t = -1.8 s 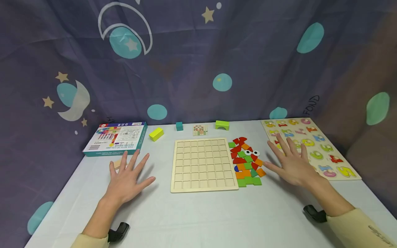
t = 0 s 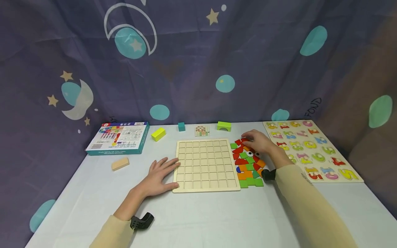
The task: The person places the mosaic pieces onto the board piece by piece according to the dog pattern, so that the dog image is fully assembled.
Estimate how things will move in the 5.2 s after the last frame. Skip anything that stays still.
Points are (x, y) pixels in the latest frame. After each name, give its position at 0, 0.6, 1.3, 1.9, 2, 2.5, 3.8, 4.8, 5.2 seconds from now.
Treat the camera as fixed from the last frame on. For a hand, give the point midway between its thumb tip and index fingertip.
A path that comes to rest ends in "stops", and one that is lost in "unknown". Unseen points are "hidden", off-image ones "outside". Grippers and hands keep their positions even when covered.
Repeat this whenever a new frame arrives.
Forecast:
red quarter-circle mosaic piece: (244, 140) (245, 141) (246, 140) (234, 138) (229, 138) (201, 140) (188, 145) stops
right hand: (248, 141) (249, 141) (252, 141) (239, 138) (232, 138) (206, 139) (192, 144) (229, 137) (244, 140)

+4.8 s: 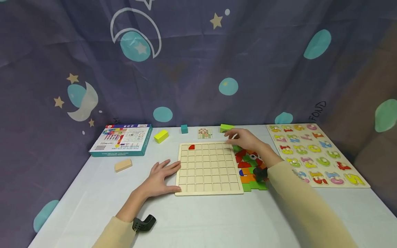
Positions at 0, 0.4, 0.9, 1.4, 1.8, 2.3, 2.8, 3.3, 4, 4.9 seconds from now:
orange square mosaic piece: (250, 151) (250, 151) (250, 150) (252, 149) (247, 144) (221, 144) (202, 146) (198, 147) stops
right hand: (232, 139) (247, 143) (254, 151) (256, 150) (252, 143) (225, 142) (206, 144) (202, 144) (212, 140) (247, 143)

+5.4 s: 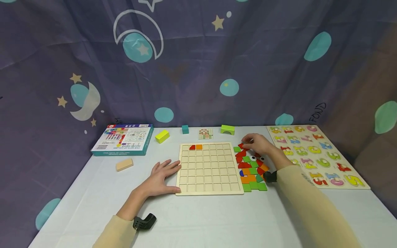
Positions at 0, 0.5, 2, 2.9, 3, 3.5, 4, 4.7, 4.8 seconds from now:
red quarter-circle mosaic piece: (241, 145) (242, 146) (214, 143) (206, 147) stops
right hand: (248, 144) (247, 146) (218, 142) (209, 146) (209, 145) (227, 136) (240, 141) (241, 148) (242, 148)

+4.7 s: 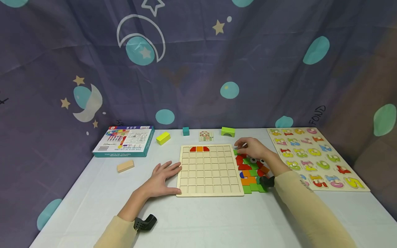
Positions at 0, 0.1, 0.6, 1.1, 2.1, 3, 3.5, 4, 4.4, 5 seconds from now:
red quarter-circle mosaic piece: (246, 151) (246, 151) (246, 151) (247, 151) (244, 149) (202, 151) (187, 152) (186, 155) stops
right hand: (242, 149) (242, 149) (250, 151) (252, 151) (249, 147) (207, 149) (192, 150) (191, 154) stops

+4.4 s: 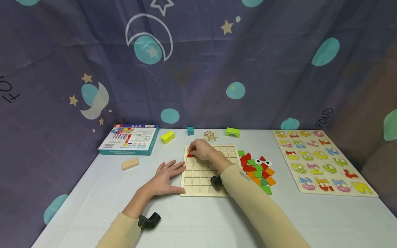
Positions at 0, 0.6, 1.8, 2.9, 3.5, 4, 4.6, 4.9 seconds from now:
green square mosaic piece: (241, 153) (241, 153) (241, 153) (241, 153) (241, 153) (242, 153) (241, 151) (229, 150)
right hand: (194, 154) (195, 154) (244, 148) (248, 152) (255, 154) (248, 153) (245, 149) (233, 148)

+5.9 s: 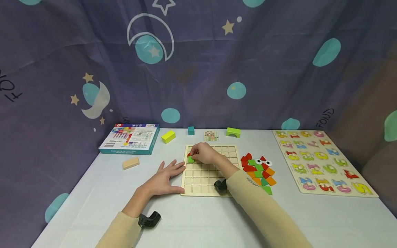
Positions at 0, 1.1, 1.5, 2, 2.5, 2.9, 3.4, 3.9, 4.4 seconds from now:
right hand: (196, 158) (195, 161) (205, 155) (235, 150) (251, 154) (251, 155) (254, 156) (249, 158) (250, 158)

